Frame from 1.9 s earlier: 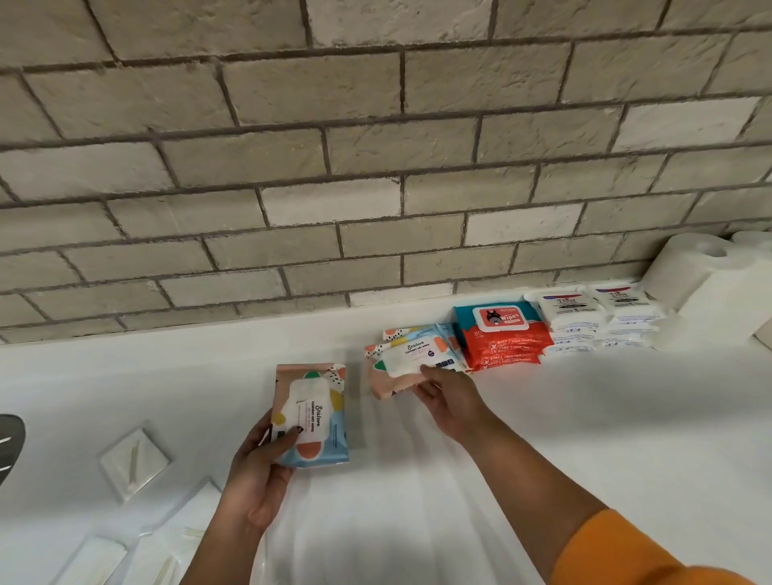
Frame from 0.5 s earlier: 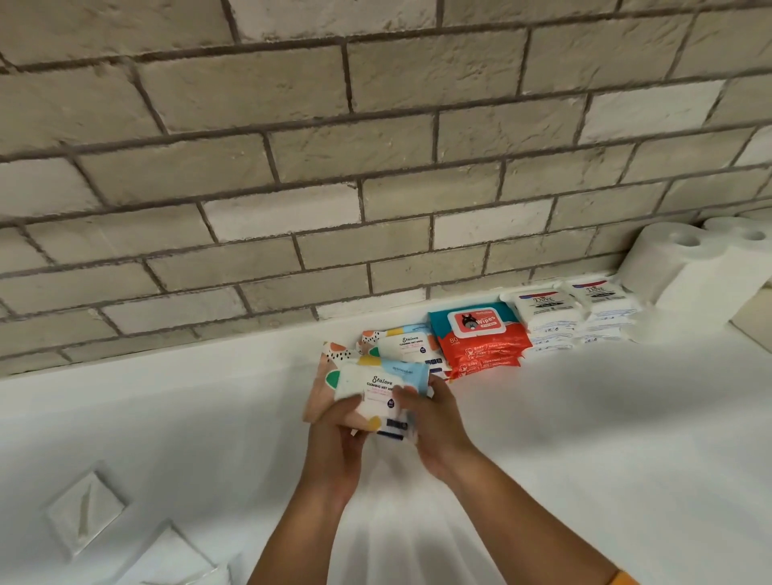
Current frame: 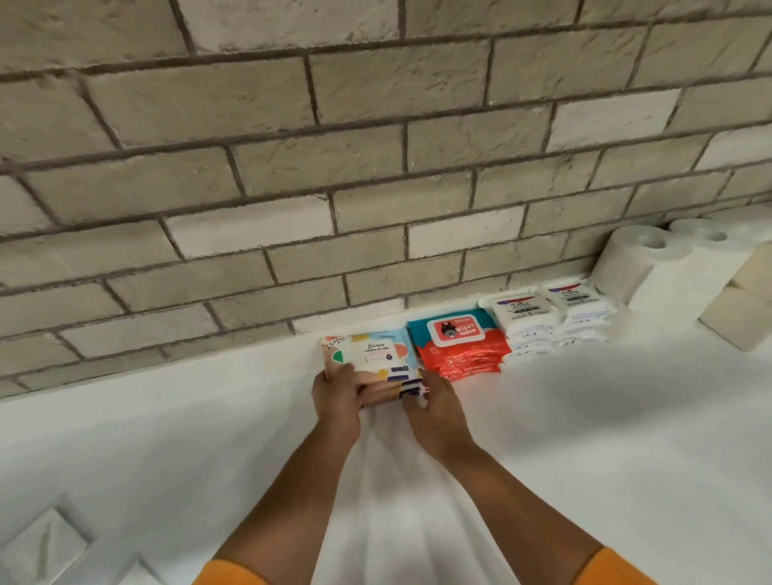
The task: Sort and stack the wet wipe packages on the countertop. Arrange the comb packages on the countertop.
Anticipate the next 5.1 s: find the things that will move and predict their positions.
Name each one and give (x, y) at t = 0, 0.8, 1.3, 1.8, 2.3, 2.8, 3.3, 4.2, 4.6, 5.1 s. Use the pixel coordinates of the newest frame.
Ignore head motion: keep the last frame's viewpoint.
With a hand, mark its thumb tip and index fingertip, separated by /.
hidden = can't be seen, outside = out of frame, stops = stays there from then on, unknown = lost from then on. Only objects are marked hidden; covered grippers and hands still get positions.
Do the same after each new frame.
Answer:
white comb packet in clear wrap: hidden hidden hidden hidden hidden outside outside outside (53, 564) (192, 444)
white comb packet in clear wrap: hidden hidden hidden hidden outside outside outside outside (217, 494) (245, 431)
left hand: (351, 368)/(346, 364) (373, 371)/(355, 367) (375, 373)/(352, 364) (345, 419)/(324, 406) outside/(300, 559) outside outside outside (76, 582)/(86, 564) (209, 466)/(204, 439)
right hand: (405, 392)/(411, 364) (388, 405)/(408, 359) (387, 408)/(404, 362) (418, 436)/(421, 416) (410, 553)/(399, 532) outside outside outside (251, 495)/(250, 459) (262, 482)/(264, 447)

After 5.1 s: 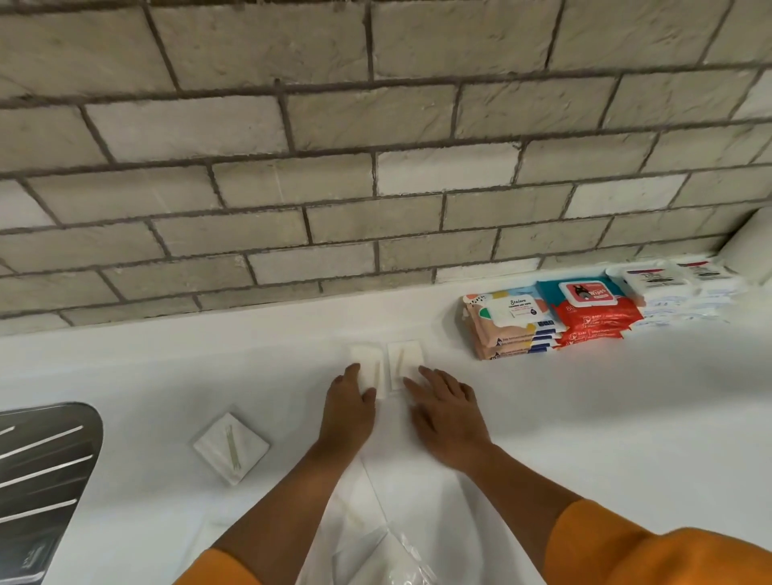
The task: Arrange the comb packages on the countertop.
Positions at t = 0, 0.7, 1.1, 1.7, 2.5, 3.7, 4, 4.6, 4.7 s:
white comb packet in clear wrap: (367, 368) (404, 352) (402, 349) (402, 353) stops
white comb packet in clear wrap: (407, 363) (442, 344) stops
white comb packet in clear wrap: hidden hidden hidden hidden hidden (294, 574) (292, 566) (344, 457) (365, 437)
white comb packet in clear wrap: (392, 563) (392, 563) (392, 563) (392, 563) outside outside (407, 558) (436, 418) (445, 394)
left hand: (369, 392)/(356, 369) (408, 373)/(402, 367) (412, 372)/(402, 359) (404, 382)/(398, 365) (354, 583)/(350, 569) (324, 577)/(261, 544) (315, 572)/(267, 575) (342, 489)/(337, 454) (368, 463)/(359, 428)
right hand: (419, 410)/(411, 382) (443, 382)/(448, 356) (442, 380)/(450, 351) (448, 394)/(453, 369) outside/(409, 547) outside/(426, 556) outside/(436, 540) (449, 456)/(446, 439) (456, 424)/(455, 409)

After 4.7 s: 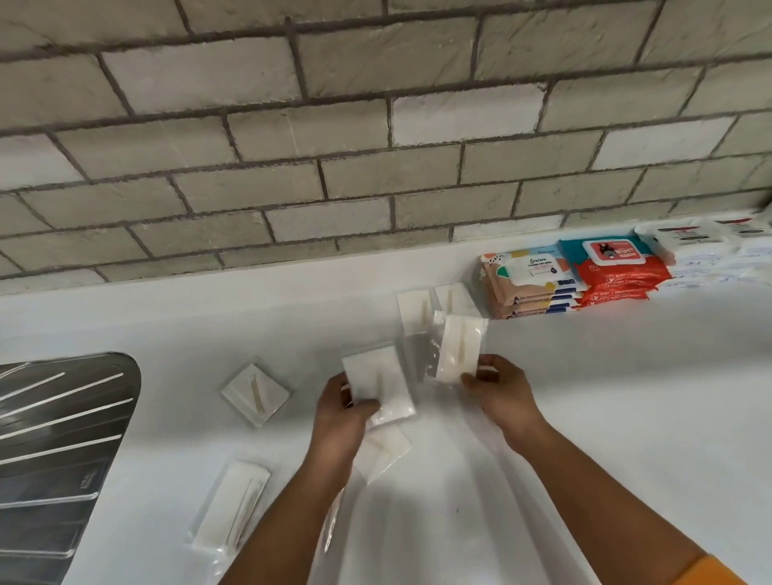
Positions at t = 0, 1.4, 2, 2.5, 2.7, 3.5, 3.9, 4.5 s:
white comb packet in clear wrap: (379, 385) (418, 312) (423, 310) stops
white comb packet in clear wrap: (458, 349) (466, 297) stops
white comb packet in clear wrap: (381, 451) (381, 451) (381, 451) (381, 451) (381, 451) (381, 451) (381, 451) (359, 451)
left hand: (381, 408)/(374, 378) (415, 339)/(408, 315) (414, 335)/(418, 324) (416, 334)/(420, 324) (417, 336)/(416, 323) (396, 353)/(393, 333) (330, 448)/(338, 443) outside/(263, 562)
right hand: (468, 377)/(468, 363) (450, 337)/(462, 317) (450, 336)/(466, 317) (451, 337)/(465, 321) (453, 341)/(467, 326) (469, 384)/(466, 365) (421, 456)/(417, 434) (369, 508)/(358, 471)

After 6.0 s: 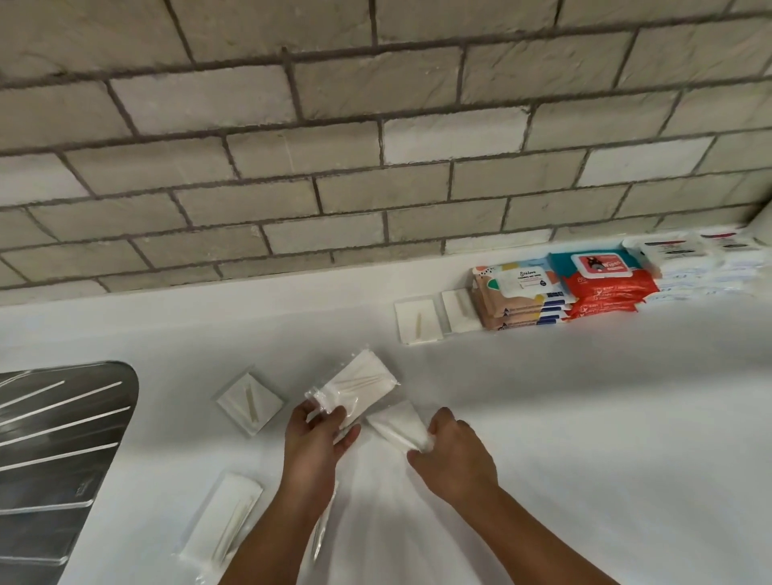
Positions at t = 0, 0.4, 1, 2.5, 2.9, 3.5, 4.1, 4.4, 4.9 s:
white comb packet in clear wrap: (353, 386) (372, 369) (409, 325) (409, 312) (415, 315) stops
white comb packet in clear wrap: (401, 427) (407, 422) (456, 345) (455, 311) (457, 308) (461, 309) stops
left hand: (343, 411)/(335, 401) (361, 389)/(350, 379) (398, 352)/(402, 336) (400, 327)/(373, 307) (422, 326)/(395, 328) (423, 347)/(419, 327) (420, 344)/(413, 326) (420, 343)/(410, 320) (367, 397)/(368, 405)
right hand: (412, 452)/(433, 432) (409, 460)/(426, 439) (462, 371)/(457, 357) (443, 358)/(452, 339) (437, 352)/(453, 327) (445, 352)/(460, 331) (443, 354)/(461, 330) (443, 355)/(460, 331) (442, 399)/(436, 379)

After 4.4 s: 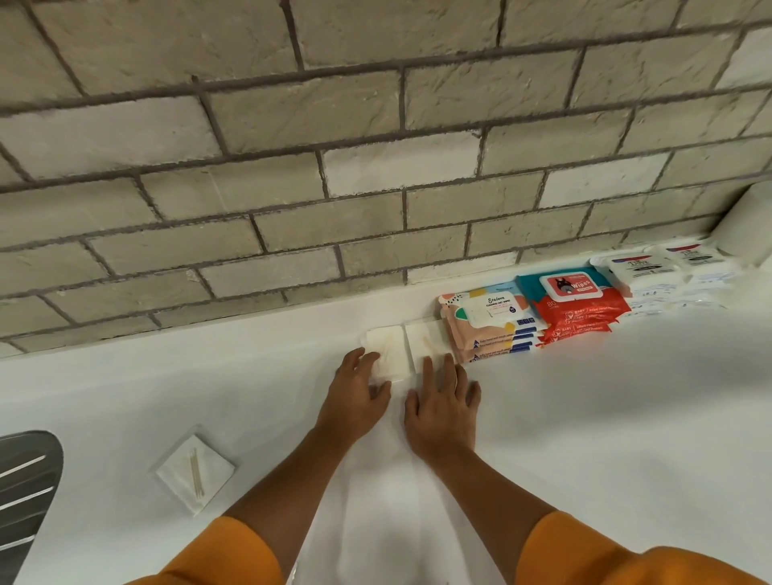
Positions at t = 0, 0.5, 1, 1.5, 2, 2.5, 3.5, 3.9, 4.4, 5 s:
white comb packet in clear wrap: outside outside (206, 576) outside (244, 534) (321, 456) (364, 355) (387, 352) (388, 354) (380, 364)
white comb packet in clear wrap: hidden outside outside (309, 548) (350, 502) (350, 497) (417, 356) (427, 347) stops
left hand: (386, 385)/(375, 358) (326, 458)/(327, 469) outside/(203, 571) outside (242, 564)/(243, 558) (323, 483)/(328, 473) (361, 369)/(360, 378) (384, 357)/(372, 352) (381, 361)/(361, 348) (250, 547)/(246, 552)
right hand: (413, 395)/(430, 366) (412, 449)/(406, 425) outside/(286, 550) (295, 579)/(301, 540) (343, 514)/(377, 482) (359, 508)/(367, 508) (433, 369)/(427, 369) (453, 355)/(448, 364) (444, 374)/(460, 367) (306, 530)/(305, 524)

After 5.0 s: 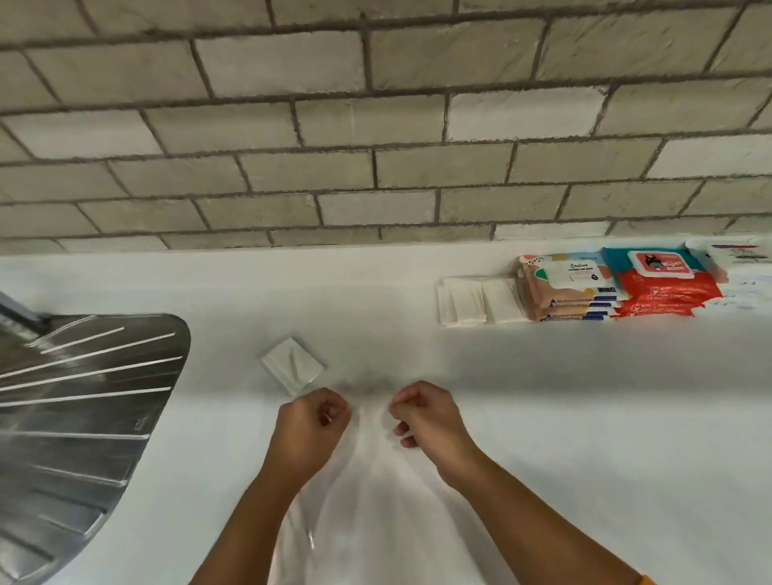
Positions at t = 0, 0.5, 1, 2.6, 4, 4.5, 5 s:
white comb packet in clear wrap: (293, 537) (283, 544) (329, 471) (507, 298) (496, 293) (476, 320) (471, 388)
white comb packet in clear wrap: (293, 365) (293, 365) (293, 365) (465, 292) (456, 290) (431, 317) (422, 383)
left hand: (343, 421)/(343, 422) (289, 560)/(268, 492) (325, 474)/(306, 460) (458, 311)/(437, 306) (470, 299)/(461, 299) (447, 325)/(443, 310) (438, 406)/(434, 368)
right hand: (391, 416)/(392, 411) (324, 503)/(326, 496) (354, 494)/(356, 470) (514, 317)/(516, 327) (488, 295)/(492, 302) (468, 327)/(471, 322) (457, 412)/(451, 371)

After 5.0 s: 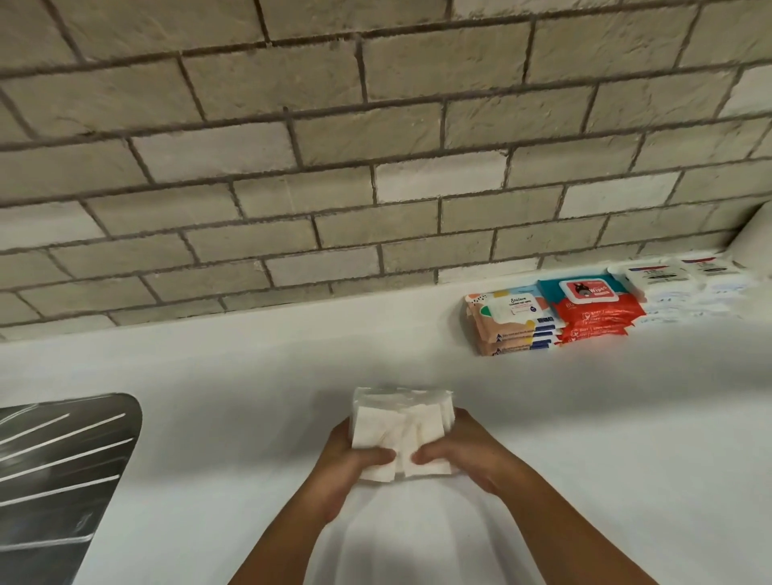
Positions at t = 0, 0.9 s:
white comb packet in clear wrap: (427, 434) (343, 385)
white comb packet in clear wrap: (378, 435) (284, 396)
left hand: (393, 458)/(389, 418) (303, 410)/(294, 381)
right hand: (413, 461)/(406, 420) (327, 401)/(329, 370)

